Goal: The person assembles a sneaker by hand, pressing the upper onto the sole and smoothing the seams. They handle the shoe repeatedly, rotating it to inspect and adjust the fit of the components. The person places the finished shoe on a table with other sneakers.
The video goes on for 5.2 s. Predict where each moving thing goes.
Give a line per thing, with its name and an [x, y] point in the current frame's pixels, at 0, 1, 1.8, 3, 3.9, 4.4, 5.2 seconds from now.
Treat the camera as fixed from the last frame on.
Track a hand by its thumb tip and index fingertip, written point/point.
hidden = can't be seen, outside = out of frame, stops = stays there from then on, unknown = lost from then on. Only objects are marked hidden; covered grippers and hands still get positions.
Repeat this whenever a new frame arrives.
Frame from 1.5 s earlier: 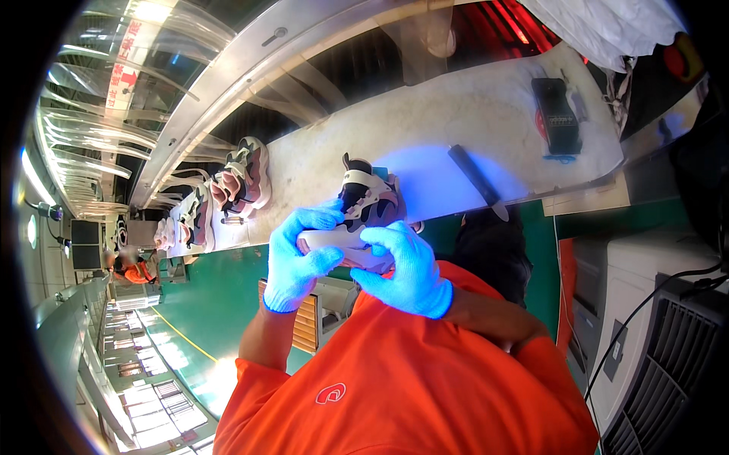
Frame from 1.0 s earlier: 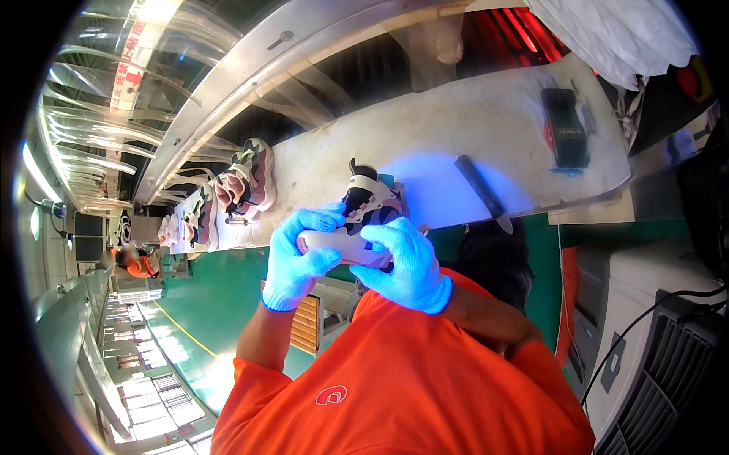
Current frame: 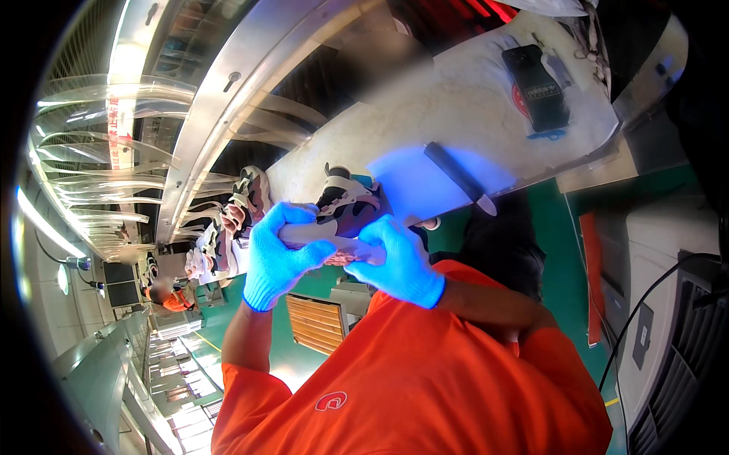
mauve, black and cream sneaker: [339, 223] [333, 223] [332, 221] [342, 219] [340, 215] [330, 223] [390, 222]
left hand: [333, 248]/[313, 221] [320, 258]/[303, 234] [332, 244]/[319, 223] [319, 261]/[319, 210] [341, 240]/[322, 208] [337, 218]/[324, 210] [415, 264]/[396, 251]
right hand: [350, 267]/[366, 238] [347, 258]/[350, 206] [332, 258]/[328, 209] [359, 253]/[372, 232] [350, 249]/[354, 185] [352, 246]/[357, 180] [400, 275]/[417, 180]

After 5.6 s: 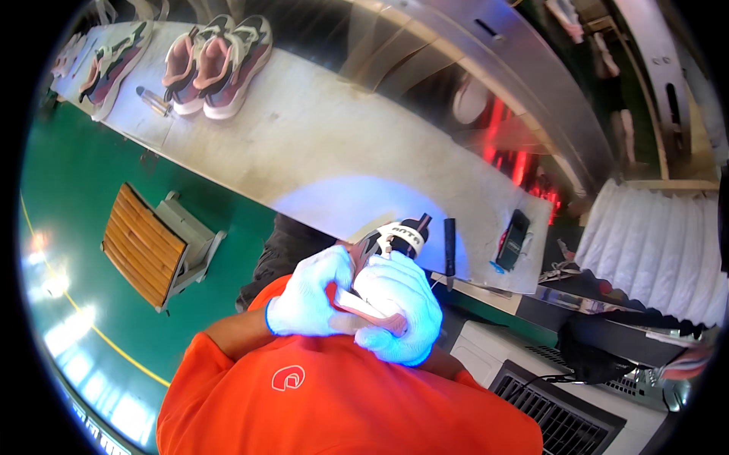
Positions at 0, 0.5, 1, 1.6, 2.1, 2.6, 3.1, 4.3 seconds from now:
mauve, black and cream sneaker: [371, 266] [370, 267] [377, 266] [392, 253] [398, 268] [409, 265] [420, 272] [377, 227]
left hand: [368, 318]/[349, 290] [366, 328]/[367, 316] [371, 337]/[375, 327] [388, 320]/[400, 306] [396, 339]/[396, 308] [409, 334]/[415, 308] [421, 330]/[427, 308] [358, 258]/[360, 237]
right hand: [349, 336]/[371, 284] [360, 340]/[386, 280] [378, 361]/[394, 282] [375, 337]/[398, 283] [386, 371]/[416, 311] [402, 334]/[426, 308] [478, 340]/[449, 299] [388, 278]/[404, 230]

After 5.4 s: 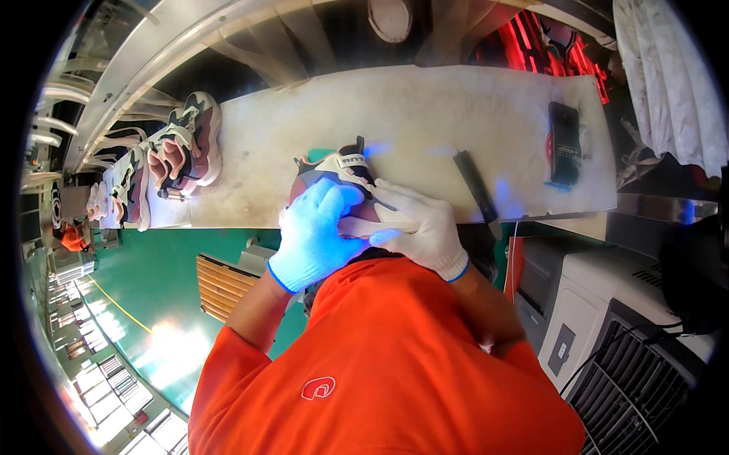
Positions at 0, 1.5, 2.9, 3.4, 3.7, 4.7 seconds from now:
black-handled knife: [477, 191] [410, 150] [369, 147] [381, 154] [460, 134] [459, 146]
left hand: [366, 229]/[357, 203] [373, 236]/[362, 181] [384, 238]/[363, 189] [384, 238]/[363, 184] [376, 238]/[363, 176] [378, 241]/[369, 187]
right hand: [374, 241]/[380, 192] [420, 105]/[407, 103] [371, 103]/[361, 125] [375, 108]/[367, 127] [447, 126]/[465, 113] [365, 215]/[364, 172]

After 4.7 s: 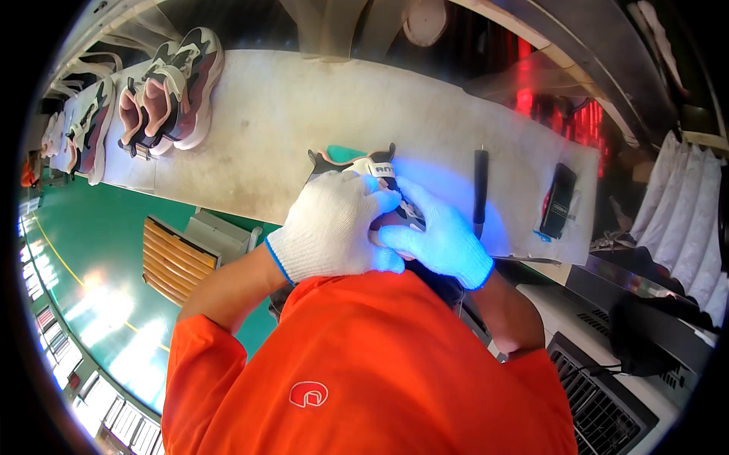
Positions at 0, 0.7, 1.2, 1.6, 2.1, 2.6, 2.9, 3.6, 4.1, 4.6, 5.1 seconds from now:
mauve, black and cream sneaker: [374, 205] [368, 176] [429, 175] [436, 190] [436, 197] [442, 224] [444, 227] [470, 234] [481, 245] [397, 233] [351, 237]
black-handled knife: [480, 193] [480, 193] [480, 193] [480, 193] [480, 193] [480, 193] [480, 193] [480, 193] [480, 193] [480, 193] [447, 177]
left hand: [390, 261]/[393, 204] [324, 187]/[337, 129] [410, 222]/[400, 140] [414, 227]/[411, 143] [410, 235]/[407, 152] [412, 261]/[419, 178] [421, 263]/[424, 189] [439, 260]/[443, 194] [445, 273]/[457, 222] [367, 307]/[395, 196] [334, 290]/[307, 181]
right hand: [382, 232]/[383, 182] [446, 136]/[422, 134] [479, 173]/[448, 127] [459, 211]/[464, 116] [492, 255]/[484, 125] [460, 292]/[483, 155] [451, 298]/[475, 172] [498, 300]/[505, 164] [495, 258]/[518, 200] [427, 304]/[475, 233] [434, 176]/[448, 157]

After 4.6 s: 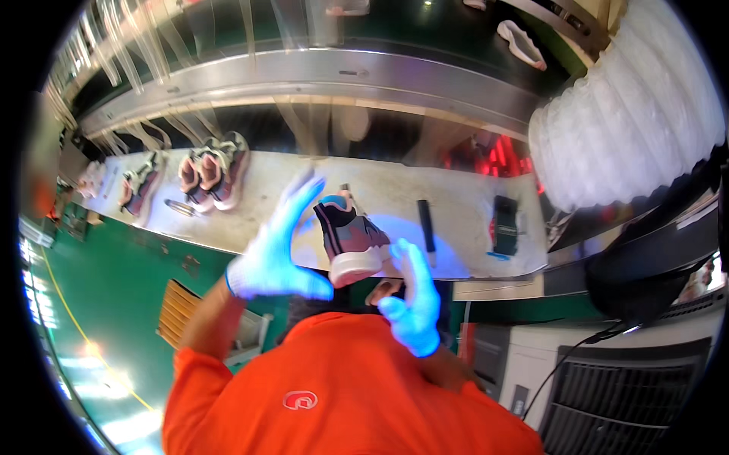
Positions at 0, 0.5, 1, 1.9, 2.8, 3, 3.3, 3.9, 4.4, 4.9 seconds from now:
mauve, black and cream sneaker: [352, 239] [326, 248] [321, 242] [317, 243] [311, 244] [307, 243] [305, 244] [332, 232] [336, 224] [336, 226]
black-handled knife: [427, 231] [402, 228] [348, 202] [346, 222] [354, 222] [345, 216] [342, 217] [358, 206] stops
left hand: [335, 285]/[335, 196] [318, 294]/[299, 209] [324, 283]/[307, 204] [323, 282]/[302, 218] [309, 273]/[285, 219] [304, 273]/[282, 222] [299, 264]/[283, 222] [317, 243]/[311, 215] [322, 236]/[318, 206] [337, 249]/[322, 194]
right hand: [380, 287]/[408, 240] [393, 229]/[403, 216] [357, 161]/[350, 177] [369, 174]/[352, 194] [359, 179]/[350, 200] [342, 175]/[336, 193] [339, 179]/[331, 194] [380, 159]/[357, 186] stops

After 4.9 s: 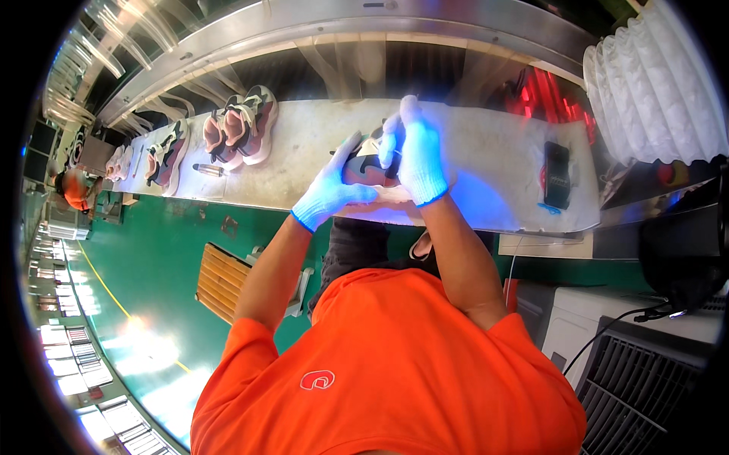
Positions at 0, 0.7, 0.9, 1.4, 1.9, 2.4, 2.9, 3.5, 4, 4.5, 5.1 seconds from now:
mauve, black and cream sneaker: [376, 171] [383, 168] [387, 168] [439, 177] [432, 180] [427, 181] [440, 175] [431, 180] [430, 179] [438, 183] [433, 193]
black-handled knife: [398, 151] [407, 147] [416, 138] [482, 153] [464, 167] [459, 172] [500, 162] [469, 159] [469, 168] [486, 190] [484, 195]
left hand: [376, 195]/[359, 138] [378, 194]/[366, 133] [379, 191]/[370, 133] [429, 202]/[415, 137] [428, 208]/[414, 132] [429, 207]/[407, 130] [429, 197]/[407, 129] [430, 205]/[408, 131] [431, 207]/[407, 132] [433, 211]/[408, 133] [436, 213]/[405, 148]
right hand: [414, 96]/[395, 127] [427, 89]/[403, 121] [438, 87]/[413, 119] [511, 116]/[479, 136] [486, 129]/[457, 151] [477, 131]/[452, 156] [543, 121]/[511, 134] [481, 116]/[459, 139] [490, 132]/[470, 149] [450, 214]/[472, 177] [453, 219]/[467, 182]

